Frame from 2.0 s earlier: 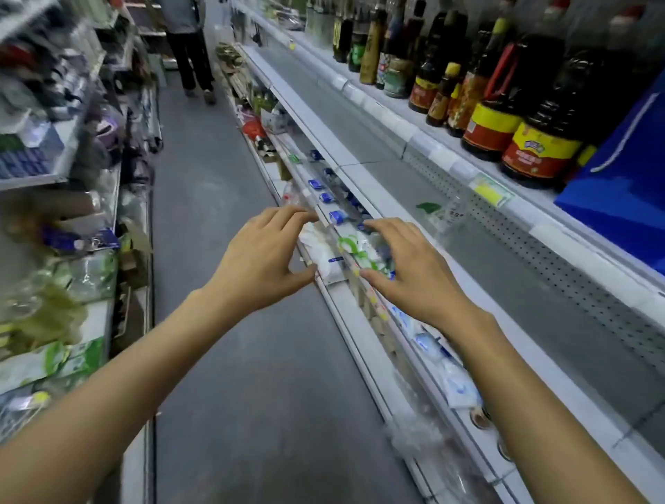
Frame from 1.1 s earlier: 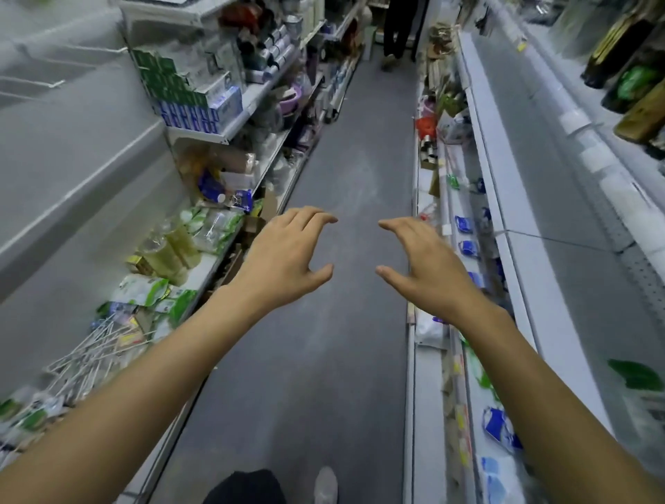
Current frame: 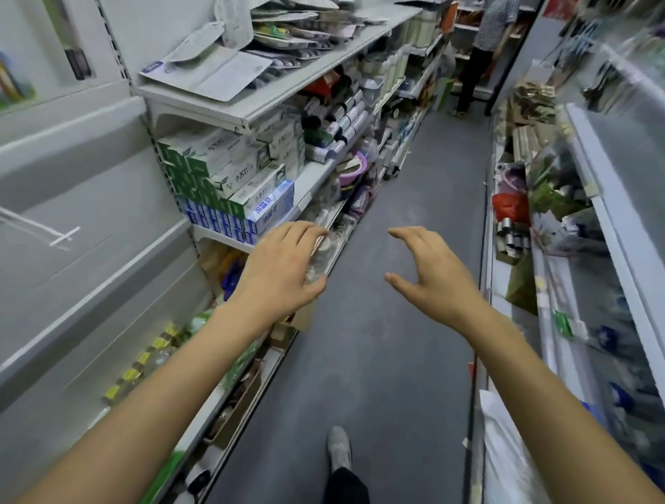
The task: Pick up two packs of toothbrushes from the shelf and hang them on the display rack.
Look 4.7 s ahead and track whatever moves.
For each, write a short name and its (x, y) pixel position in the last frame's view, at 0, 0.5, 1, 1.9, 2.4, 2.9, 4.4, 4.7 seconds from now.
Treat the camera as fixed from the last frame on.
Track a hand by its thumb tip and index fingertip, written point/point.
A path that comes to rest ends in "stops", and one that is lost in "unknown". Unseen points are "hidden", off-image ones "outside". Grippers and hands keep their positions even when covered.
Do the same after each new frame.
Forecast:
bear pack with blue toothbrush: (235, 21) (235, 21) (235, 21) outside outside (231, 5) (182, 34) (136, 70)
bear pack with yellow toothbrush: (272, 31) (272, 31) (272, 31) (272, 31) (263, 24) (258, 29) outside (171, 13)
left hand: (323, 274)/(321, 234) (338, 160)/(331, 131) (313, 88)/(308, 59) (239, 21)/(233, 23) outside (228, 3)/outside (192, 50)/(173, 37) (151, 90)/(132, 76)
right hand: (387, 274)/(392, 230) (376, 155)/(373, 123) (341, 100)/(338, 74) (305, 48)/(291, 35) (276, 29)/(281, 32) (272, 33)/(263, 26) outside (189, 12)/(182, 5)

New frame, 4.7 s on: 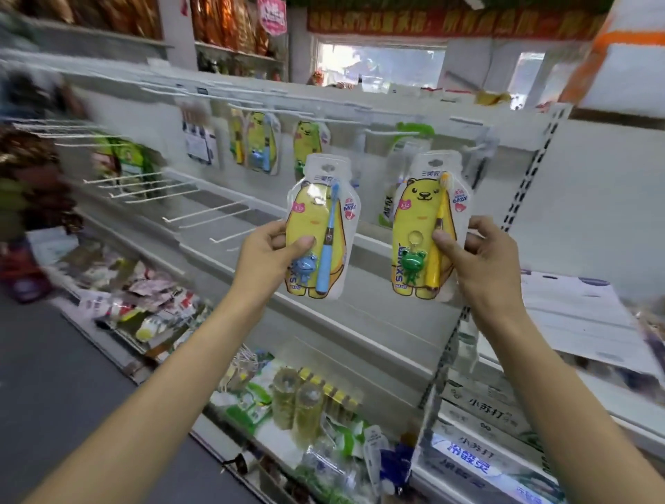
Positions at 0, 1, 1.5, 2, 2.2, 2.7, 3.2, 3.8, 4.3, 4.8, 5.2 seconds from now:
bear pack with blue toothbrush: (320, 229) (164, 191) (174, 170) (154, 162) (144, 161) (128, 163) (135, 168) (132, 158) (129, 155) (129, 157) (135, 165)
bear pack with yellow toothbrush: (430, 227) (243, 182) (229, 171) (193, 166) (178, 161) (156, 138) (161, 131) (204, 133) (231, 132) stops
left hand: (312, 241)/(312, 229) (149, 195)/(150, 186) (160, 175)/(162, 166) (140, 164)/(146, 156) (132, 163)/(140, 156) (118, 166)/(123, 160) (124, 171)/(132, 166) (119, 161)/(132, 156) (119, 159)/(131, 154) (121, 162)/(134, 158) (130, 173)/(139, 167)
right hand: (438, 232)/(445, 227) (239, 183)/(244, 168) (225, 168)/(227, 156) (186, 164)/(192, 155) (170, 158)/(176, 150) (147, 136)/(154, 128) (151, 129)/(160, 121) (198, 127)/(203, 123) (226, 127)/(232, 125) (229, 128)/(239, 128) (236, 146)/(242, 147)

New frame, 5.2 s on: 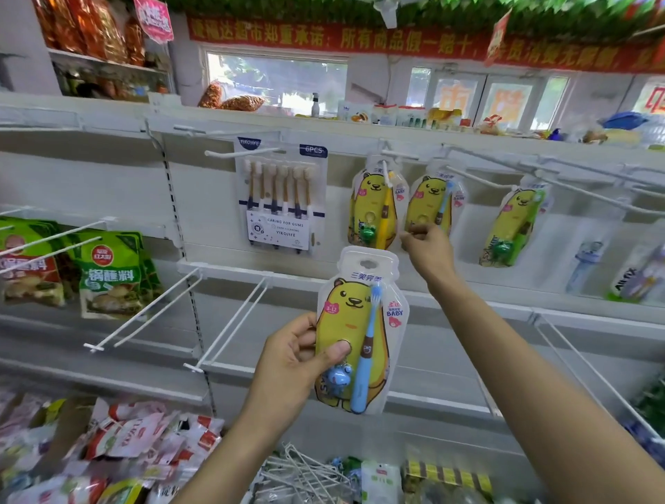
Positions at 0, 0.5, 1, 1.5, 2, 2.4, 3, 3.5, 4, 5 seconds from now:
bear pack with blue toothbrush: (359, 331) (473, 373) outside outside outside outside outside outside outside (472, 446)
left hand: (346, 349)/(346, 327) (462, 389)/(458, 366) outside outside outside outside outside outside outside (473, 487)/(459, 449)
right hand: (403, 232)/(405, 230) (539, 309)/(516, 314) outside outside outside outside outside outside outside (625, 454)/(612, 440)

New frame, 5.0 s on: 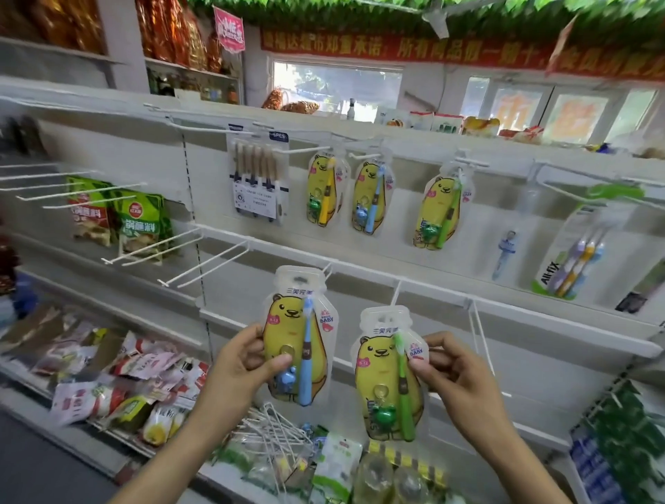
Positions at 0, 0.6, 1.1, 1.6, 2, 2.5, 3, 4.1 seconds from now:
bear pack with blue toothbrush: (299, 337) (290, 266) (296, 266) (303, 272) (299, 280) (292, 282) (289, 260) (344, 216)
bear pack with green toothbrush: (391, 375) (395, 265) (434, 245) (434, 236) (438, 213) (438, 207) (440, 201) (440, 201)
left hand: (289, 361)/(289, 336) (274, 286)/(274, 263) (273, 286)/(292, 261) (287, 291)/(298, 268) (290, 298)/(292, 276) (276, 296)/(280, 277) (275, 273)/(278, 256) (315, 268)/(316, 252)
right hand: (412, 363)/(412, 356) (434, 265)/(436, 254) (479, 241)/(481, 231) (470, 227)/(471, 219) (461, 208)/(462, 204) (458, 200)/(458, 204) (354, 224)/(351, 227) (354, 205)/(356, 196)

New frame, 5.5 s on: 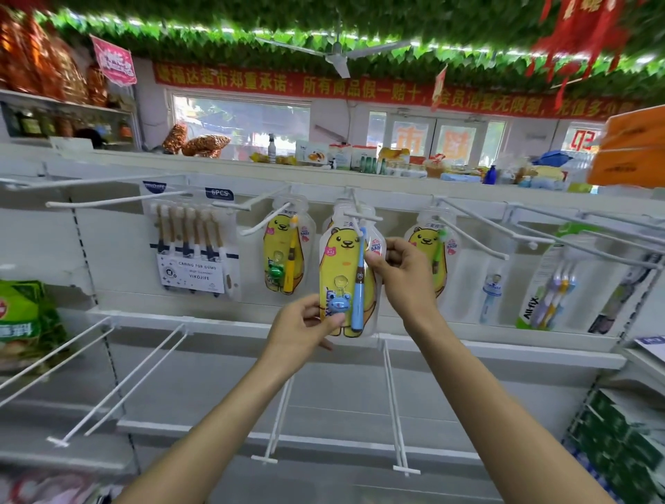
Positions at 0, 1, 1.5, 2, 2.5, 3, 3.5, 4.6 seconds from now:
bear pack with blue toothbrush: (350, 270) (345, 252) (339, 250) (339, 250) hidden hidden hidden hidden
white six-pack of toothbrushes: outside outside outside outside outside outside outside (647, 294)
left hand: (343, 316)/(341, 301) (318, 328)/(316, 331) (384, 385)/(388, 345) outside/(663, 454) outside outside outside outside
right hand: (368, 253)/(368, 248) (364, 265)/(373, 265) (447, 389)/(450, 357) outside outside outside outside outside

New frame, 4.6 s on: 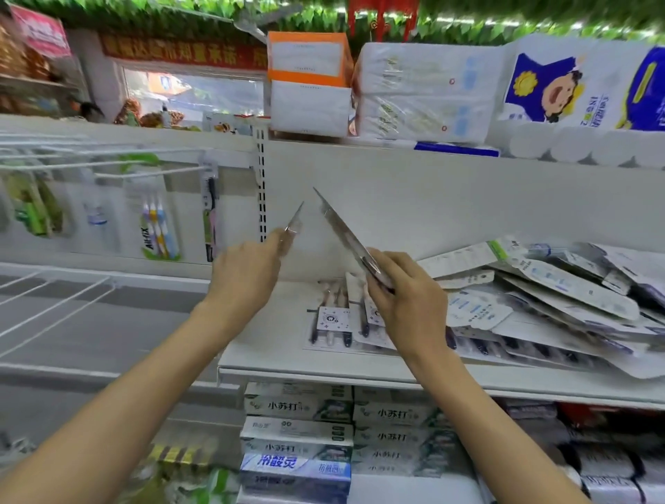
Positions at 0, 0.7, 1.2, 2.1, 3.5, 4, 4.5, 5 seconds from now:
white six-pack of toothbrushes: (290, 231) (166, 272) outside outside outside outside outside outside
white six-pack of toothbrushes: (353, 241) (272, 248) (101, 330) outside outside outside outside outside
left hand: (276, 246)/(283, 222) (118, 270)/(119, 241) outside outside outside outside outside outside
right hand: (371, 274)/(373, 249) (287, 302)/(312, 276) (106, 370)/(140, 326) outside outside outside outside outside

